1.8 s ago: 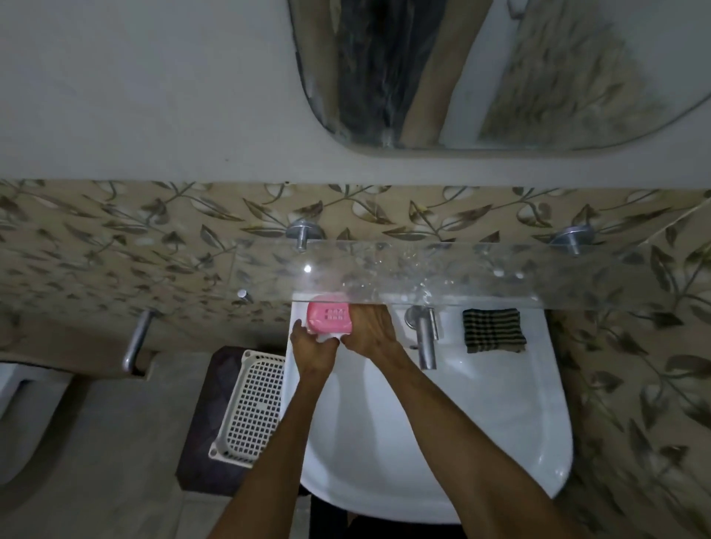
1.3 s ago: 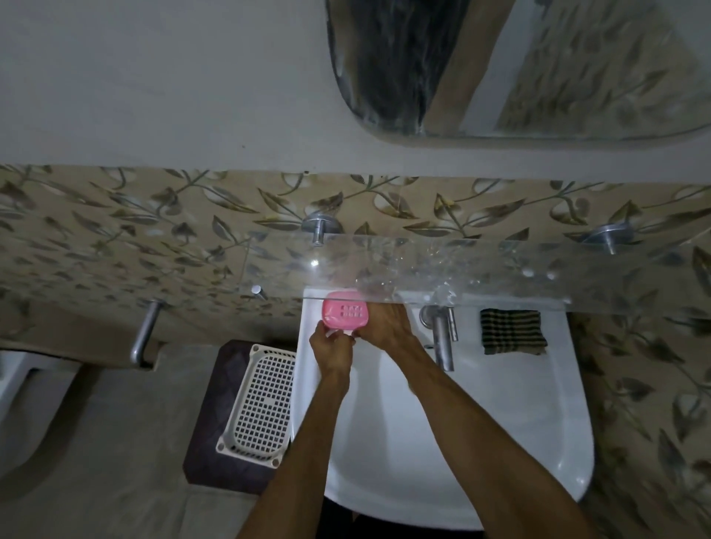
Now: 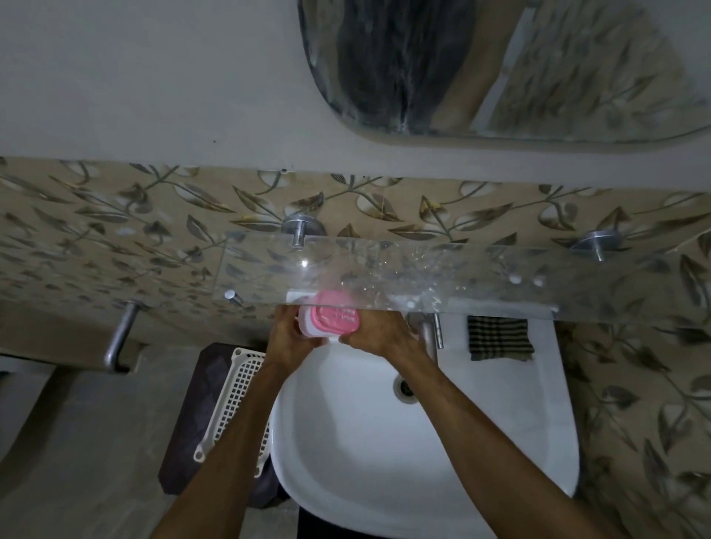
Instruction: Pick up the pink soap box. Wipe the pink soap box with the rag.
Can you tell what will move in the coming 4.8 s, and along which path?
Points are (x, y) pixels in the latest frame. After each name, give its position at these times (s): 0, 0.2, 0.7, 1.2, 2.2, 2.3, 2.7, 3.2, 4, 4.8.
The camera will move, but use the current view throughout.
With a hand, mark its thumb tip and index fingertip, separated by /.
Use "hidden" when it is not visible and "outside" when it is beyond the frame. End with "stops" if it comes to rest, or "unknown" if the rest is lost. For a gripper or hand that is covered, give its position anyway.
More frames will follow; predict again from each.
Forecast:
pink soap box: (336, 316) (340, 317) (337, 350) (381, 402) (405, 421) (408, 418) (422, 411) (407, 414) (419, 397) (421, 387)
dark checked rag: (499, 338) (499, 338) (499, 338) (499, 338) (545, 353) (557, 367) (588, 440) (492, 431) (447, 422) (450, 413)
left hand: (322, 329)/(313, 315) (328, 340)/(304, 304) (310, 350)/(335, 353) (368, 371)/(395, 375) (388, 393)/(416, 393) (391, 391)/(424, 389) (397, 383)/(435, 376) (393, 397)/(411, 369) (409, 374)/(424, 358) (407, 363)/(430, 350)
right hand: (344, 337)/(348, 320) (349, 339)/(353, 328) (330, 378)/(347, 330) (421, 402)/(423, 363) (564, 363)/(559, 345) (592, 376)/(574, 355) (659, 402)/(603, 373) (500, 398)/(476, 398) (444, 428)/(442, 411) (461, 413)/(450, 397)

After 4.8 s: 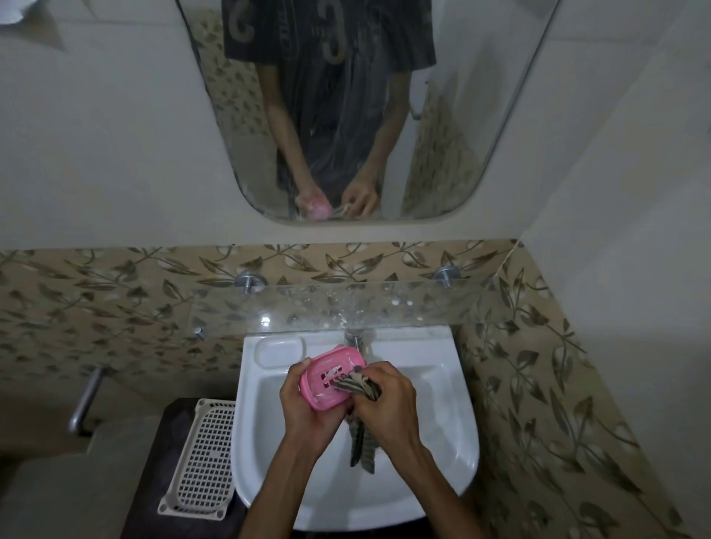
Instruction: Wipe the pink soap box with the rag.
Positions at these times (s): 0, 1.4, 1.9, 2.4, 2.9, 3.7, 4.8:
pink soap box: (332, 377) (337, 382) (335, 389) (333, 393) (330, 391) (326, 381) (321, 377)
dark checked rag: (359, 398) (363, 407) (344, 433) (342, 435) (353, 423) (340, 442) (340, 432)
left hand: (321, 360)/(342, 355) (325, 370)/(349, 362) (319, 394)/(345, 376) (321, 398)/(341, 376) (315, 393)/(329, 360) (312, 388)/(329, 360) (314, 379)/(330, 367)
right hand: (361, 392)/(352, 382) (359, 389)/(361, 393) (336, 428)/(334, 412) (340, 434)/(336, 419) (350, 421)/(341, 407) (322, 412)/(331, 414) (333, 392)/(346, 404)

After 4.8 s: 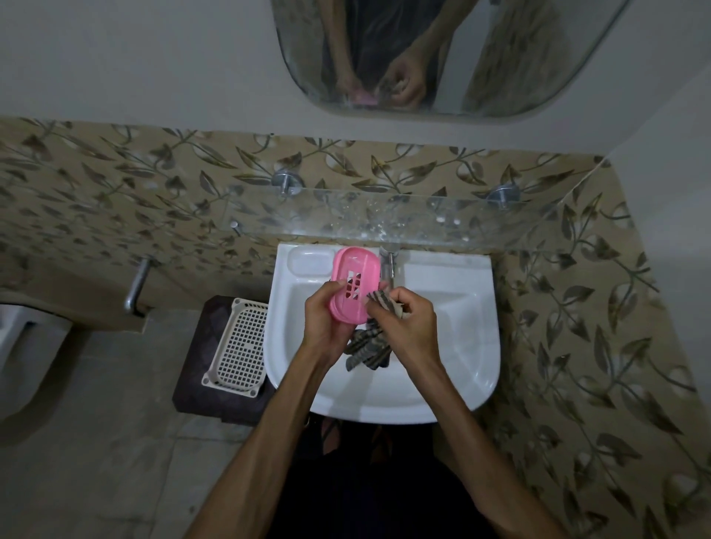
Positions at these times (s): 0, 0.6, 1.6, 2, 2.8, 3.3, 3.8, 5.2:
pink soap box: (354, 286) (344, 285) (344, 290) (347, 289) (345, 268) (347, 264) (343, 268) (347, 271)
dark checked rag: (372, 336) (390, 318) (388, 341) (391, 347) (380, 329) (369, 308) (377, 318) (367, 362)
left hand: (348, 286)/(363, 278) (344, 299)/(354, 269) (343, 303)/(355, 276) (344, 296)/(356, 276) (341, 267)/(356, 255) (342, 264)/(360, 248) (341, 261)/(359, 253) (342, 278)/(358, 253)
right hand: (367, 300)/(378, 313) (404, 284)/(399, 306) (402, 322)/(392, 327) (386, 339)/(401, 362) (364, 296)/(365, 281) (363, 300)/(357, 305) (367, 304)/(361, 304) (368, 310)/(362, 311)

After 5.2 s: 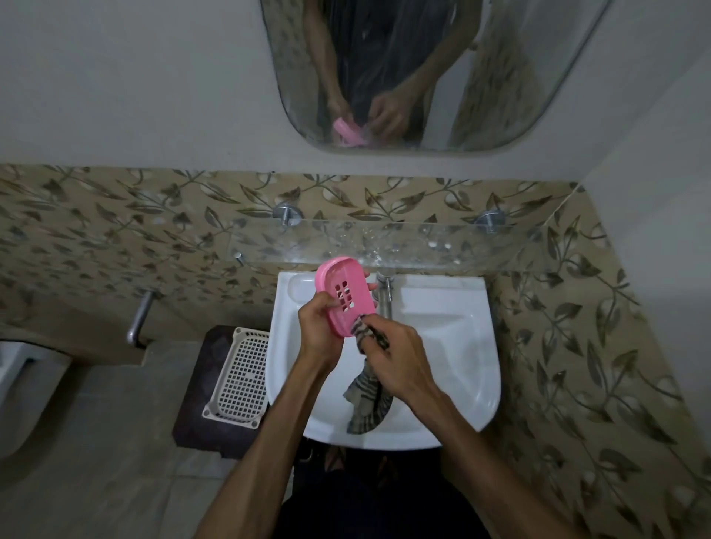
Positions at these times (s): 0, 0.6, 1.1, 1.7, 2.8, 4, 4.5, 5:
pink soap box: (345, 296) (341, 298) (332, 294) (338, 298) (335, 296) (336, 276) (339, 283) (344, 291)
dark checked rag: (368, 383) (366, 350) (352, 358) (356, 361) (354, 347) (348, 326) (358, 356) (376, 371)
left hand: (341, 302)/(355, 278) (338, 305)/(359, 278) (321, 283)/(346, 273) (315, 276)/(355, 278) (318, 280)/(354, 284) (315, 262)/(352, 266) stops
right hand: (367, 331)/(361, 333) (366, 331)/(362, 335) (361, 336)/(346, 320) (356, 325)/(350, 321) (347, 311)/(339, 287) (338, 293)/(332, 279) (347, 305)/(338, 294) (358, 327)/(352, 330)

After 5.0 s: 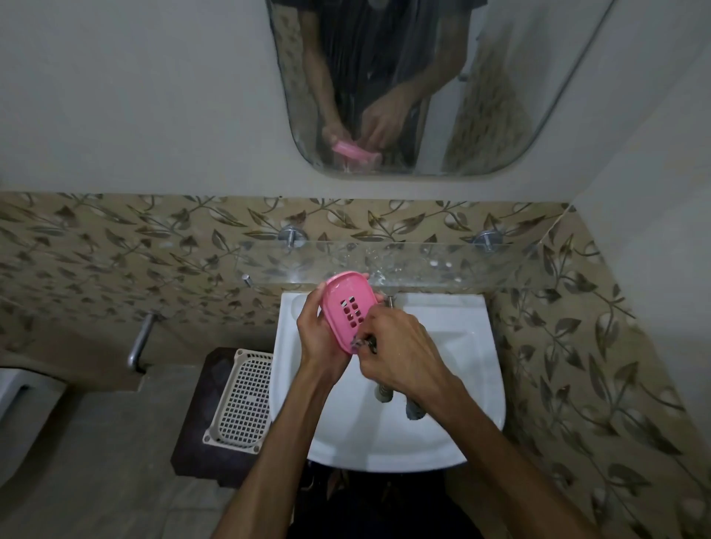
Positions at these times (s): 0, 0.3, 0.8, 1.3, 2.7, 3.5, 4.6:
pink soap box: (351, 310) (343, 297) (333, 308) (343, 311) (347, 316) (342, 318) (371, 314)
dark checked rag: (384, 389) (352, 386) (364, 344) (354, 373) (364, 354) (335, 407) (368, 388)
left hand: (326, 285)/(363, 286) (322, 291)/(359, 287) (308, 294)/(338, 274) (322, 298)/(352, 278) (333, 300)/(355, 297) (325, 310)/(363, 308) (355, 302)/(394, 298)
right hand: (365, 345)/(360, 348) (338, 315)/(333, 305) (344, 335)/(338, 327) (350, 335)/(339, 327) (358, 344)/(345, 336) (339, 346)/(330, 331) (362, 341)/(349, 331)

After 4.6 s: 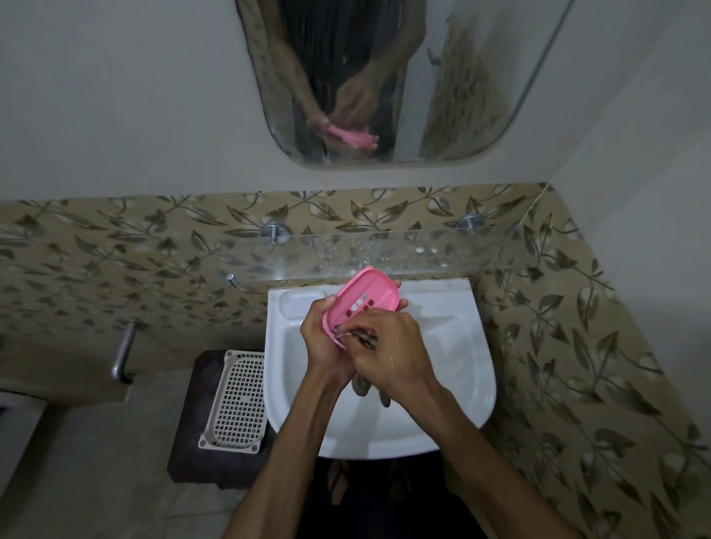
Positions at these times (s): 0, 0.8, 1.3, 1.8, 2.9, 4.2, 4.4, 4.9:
pink soap box: (361, 304) (358, 308) (364, 291) (359, 296) (361, 291) (358, 279) (361, 277) (355, 278)
dark checked rag: (364, 378) (358, 345) (355, 383) (372, 373) (367, 372) (443, 311) (397, 380) (363, 347)
left hand: (345, 294)/(383, 287) (340, 296)/(393, 284) (344, 288)/(372, 291) (341, 298)/(379, 276) (345, 285)/(372, 283) (347, 277)/(370, 266) (348, 277)/(375, 268) (340, 281)/(358, 277)
right hand: (355, 332)/(341, 323) (346, 344)/(330, 345) (341, 315)/(329, 306) (369, 321)/(360, 316) (368, 305)/(360, 291) (378, 306)/(374, 307) (364, 317)/(352, 310) (361, 287)/(357, 277)

